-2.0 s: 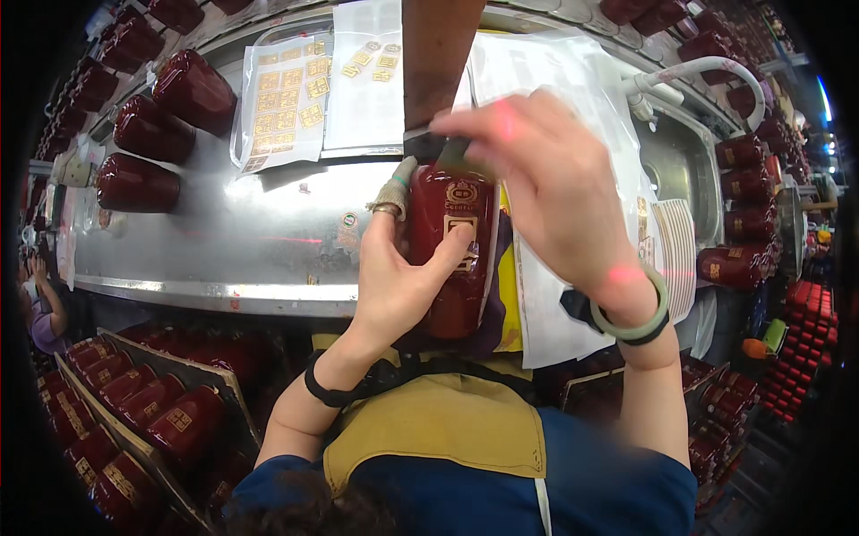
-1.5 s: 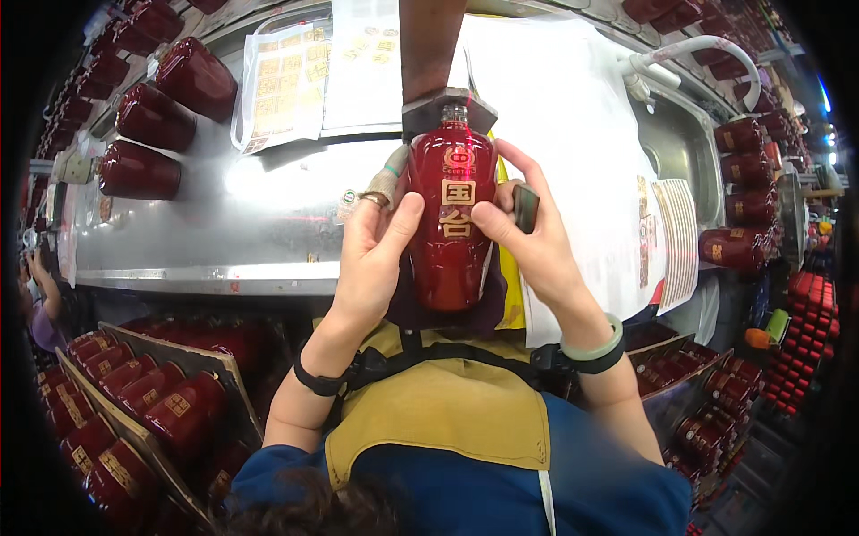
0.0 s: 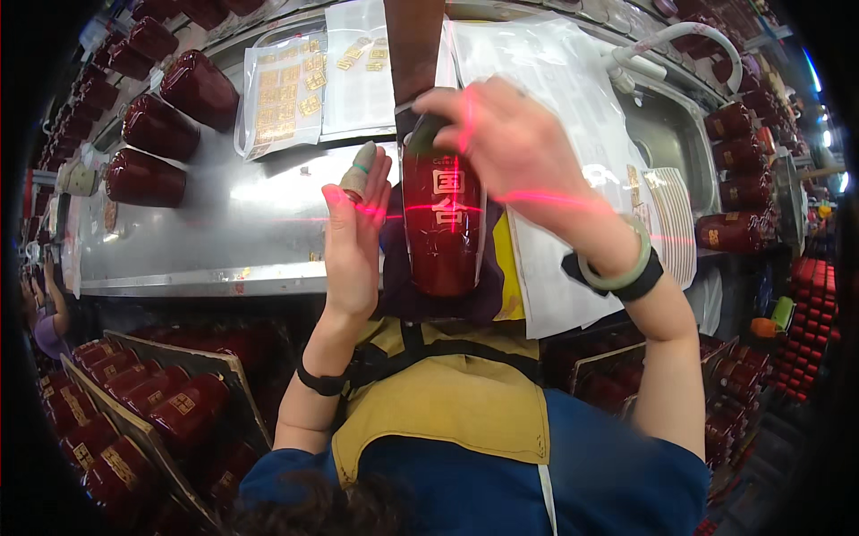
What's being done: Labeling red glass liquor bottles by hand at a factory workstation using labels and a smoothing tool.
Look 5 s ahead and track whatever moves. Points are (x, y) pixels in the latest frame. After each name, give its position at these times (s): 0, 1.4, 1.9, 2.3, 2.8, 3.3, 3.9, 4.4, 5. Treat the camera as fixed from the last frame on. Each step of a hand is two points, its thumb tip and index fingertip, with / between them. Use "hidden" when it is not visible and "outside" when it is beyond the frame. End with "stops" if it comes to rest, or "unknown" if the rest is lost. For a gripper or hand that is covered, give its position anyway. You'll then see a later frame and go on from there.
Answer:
dark green smoothing scraper: (425, 134) (504, 160) (416, 140) (449, 171) (455, 95) (516, 126) (546, 164) (615, 242) (608, 248)
left hand: (312, 187)/(369, 148) (459, 138)/(429, 122) (342, 114)/(382, 113) (338, 143)/(379, 139) (318, 171)/(368, 156) (352, 214)/(379, 165) (427, 197)/(413, 156) (346, 183)/(352, 147) (334, 181)/(341, 145)
right hand: (447, 141)/(433, 117) (483, 166)/(491, 132) (441, 152)/(427, 131) (471, 176)/(458, 155) (467, 104)/(455, 90) (511, 113)/(513, 86) (563, 154)/(562, 136) (603, 239)/(603, 226) (599, 246)/(602, 227)

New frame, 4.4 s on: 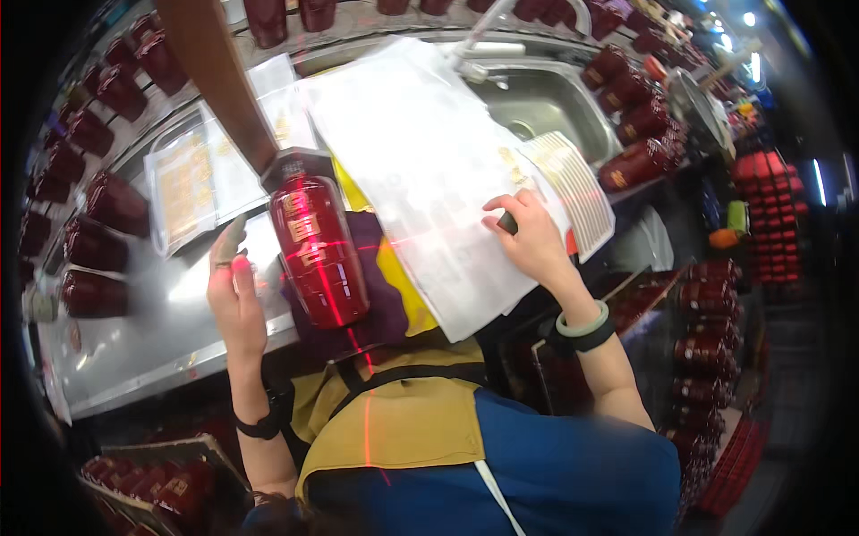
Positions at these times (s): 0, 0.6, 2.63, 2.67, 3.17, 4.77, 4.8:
dark green smoothing scraper: (507, 222) (502, 231) (497, 277) (498, 276) hidden (447, 149) (448, 149)
white translucent cover sheet: (429, 181) (429, 181) (441, 200) (444, 196) (453, 104) (405, 110) (405, 110)
left hand: (239, 254)/(240, 223) (228, 255)/(230, 223) (234, 287)/(236, 246) (234, 287)/(236, 247) (229, 283)/(232, 243) (229, 287)/(227, 249) (230, 287)/(228, 249)
right hand: (495, 225)/(491, 213) (493, 233)/(488, 214) (486, 314)/(480, 294) (485, 312)/(480, 293) (406, 42)/(404, 27) (436, 160)/(435, 153) (438, 159)/(438, 153)

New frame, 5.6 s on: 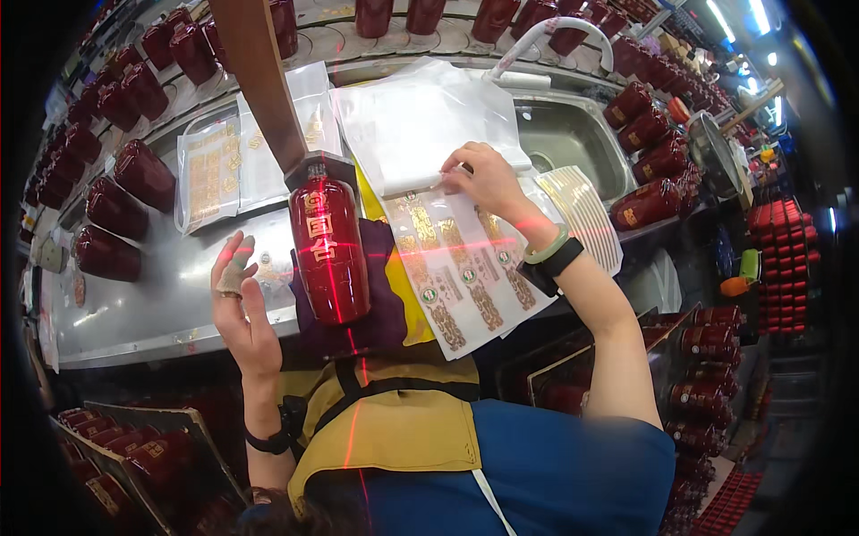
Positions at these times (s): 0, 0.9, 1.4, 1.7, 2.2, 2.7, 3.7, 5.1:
dark green smoothing scraper: (463, 169) (471, 177) (483, 206) (484, 220) hidden hidden (558, 158) hidden
white translucent cover sheet: (427, 129) (428, 127) (432, 132) (432, 132) (421, 123) (392, 102) (407, 101) (407, 101)
left hand: (246, 277)/(248, 242) (250, 278)/(251, 245) (250, 278)/(251, 244) (250, 279)/(250, 245) (250, 276)/(251, 244) (231, 266)/(232, 240) (249, 265)/(254, 238) (379, 215)/(367, 141)
right hand: (448, 178)/(450, 173) (457, 180)/(456, 175) (471, 215)/(456, 191) (471, 232)/(461, 215) (495, 139)/(488, 135) (416, 50)/(414, 49) (545, 147)/(545, 153) (459, 141)/(447, 131)

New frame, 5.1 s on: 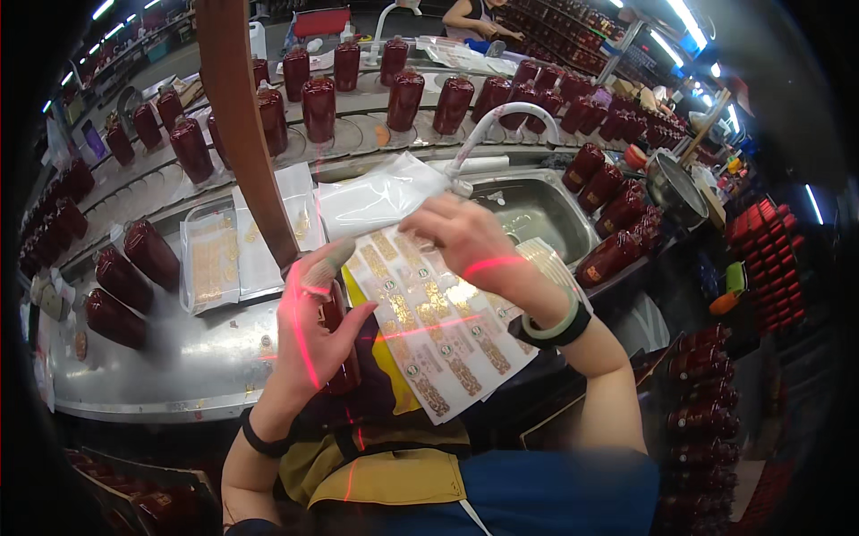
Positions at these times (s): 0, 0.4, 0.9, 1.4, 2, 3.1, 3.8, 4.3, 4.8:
dark green smoothing scraper: hidden (407, 265) (406, 298) (399, 338) (393, 341) stops
gold band label with round emblem: hidden (364, 290) (333, 324) (337, 353) (339, 354) stops
left hand: (361, 303)/(347, 245) (354, 296)/(340, 254) (285, 319)/(267, 280) (294, 362)/(284, 334) (299, 355)/(296, 340) stops
right hand: (422, 237)/(411, 230) (372, 294)/(362, 255) (370, 318)/(372, 318) (365, 351)/(376, 346) (361, 345)/(368, 347) stops

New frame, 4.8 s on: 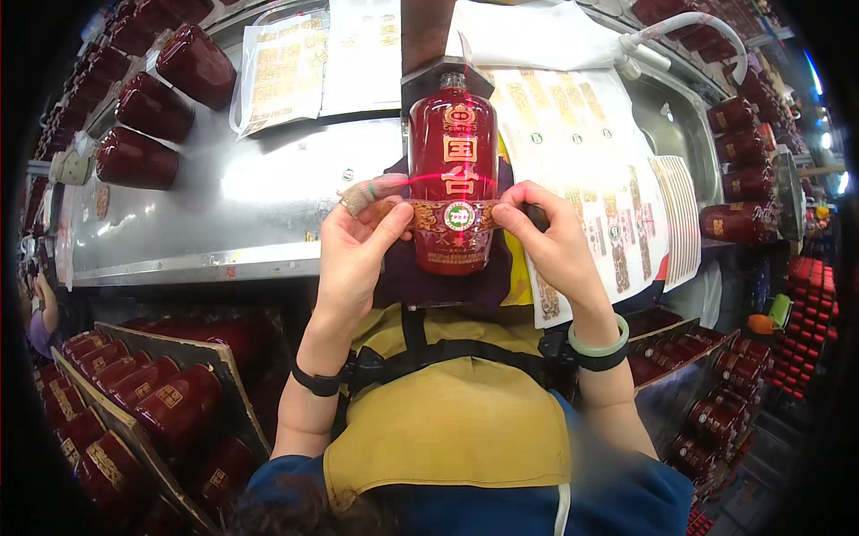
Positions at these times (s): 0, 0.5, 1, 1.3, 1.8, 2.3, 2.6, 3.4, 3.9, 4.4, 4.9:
dark green smoothing scraper: (536, 216) hidden hidden hidden (523, 222) (523, 220) (514, 221) (535, 211) (519, 214) (484, 274) (512, 249)
gold band label with round emblem: (458, 217) (460, 217) (463, 215) (437, 213) (451, 213) (453, 215) (448, 214) (457, 211) (455, 206) (458, 213) (458, 213)
left hand: (407, 208)/(400, 182) (398, 206)/(378, 169) (442, 279)/(411, 196) (449, 270)/(415, 191) (442, 257)/(423, 199) (459, 269)/(437, 203) (481, 277)/(490, 210) (457, 262)/(410, 169) (436, 220)/(418, 173) (363, 247)/(367, 159) (452, 291)/(397, 209)
right hand: (492, 211)/(498, 215) (516, 197)/(510, 188) (452, 258)/(500, 165) (470, 277)/(494, 169) (474, 216)/(493, 166) (476, 219)/(494, 166) (527, 195)/(518, 169) (498, 205)/(503, 175) (473, 229)/(482, 177) (489, 301)/(477, 293) (517, 248)/(530, 224)

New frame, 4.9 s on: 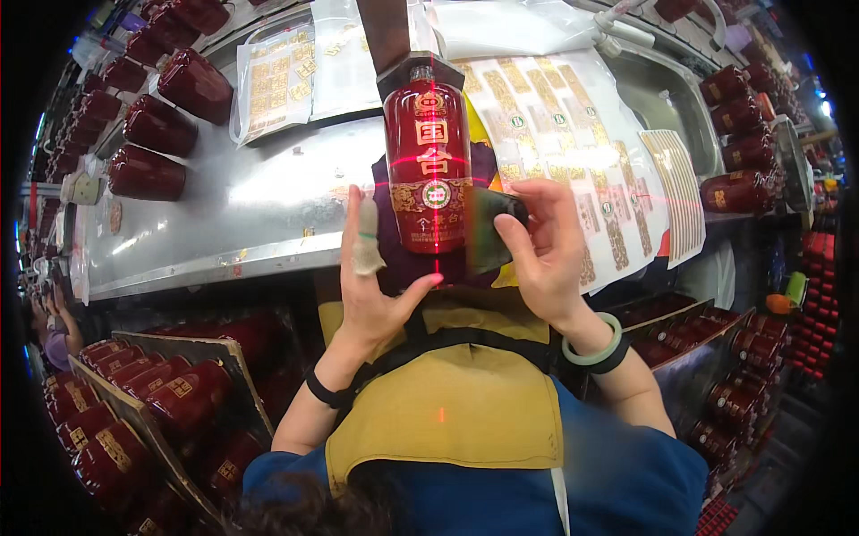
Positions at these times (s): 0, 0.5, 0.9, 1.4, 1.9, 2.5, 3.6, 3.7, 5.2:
dark green smoothing scraper: (493, 226) (499, 209) (491, 210) (486, 214) (517, 158) (429, 182) (422, 114) (411, 164) (413, 251)
gold band label with round emblem: (435, 196) (440, 197) (447, 197) (437, 198) (458, 197) (435, 203) (442, 195) (439, 198) (431, 195)
left hand: (439, 273)/(381, 197) (451, 255)/(382, 159) (420, 185)/(398, 151) (398, 185)/(386, 145) (462, 255)/(441, 178) (443, 245)/(393, 172) (432, 242)/(387, 169) (431, 241)/(386, 169) (425, 237)/(369, 185)
right hand: (498, 225)/(508, 200) (515, 195)/(510, 174) (499, 197)/(497, 175) (490, 197)/(492, 179) (519, 156)/(516, 129) (463, 193)/(452, 172) (461, 136)/(451, 131) (456, 180)/(443, 179) (454, 278)/(427, 259)

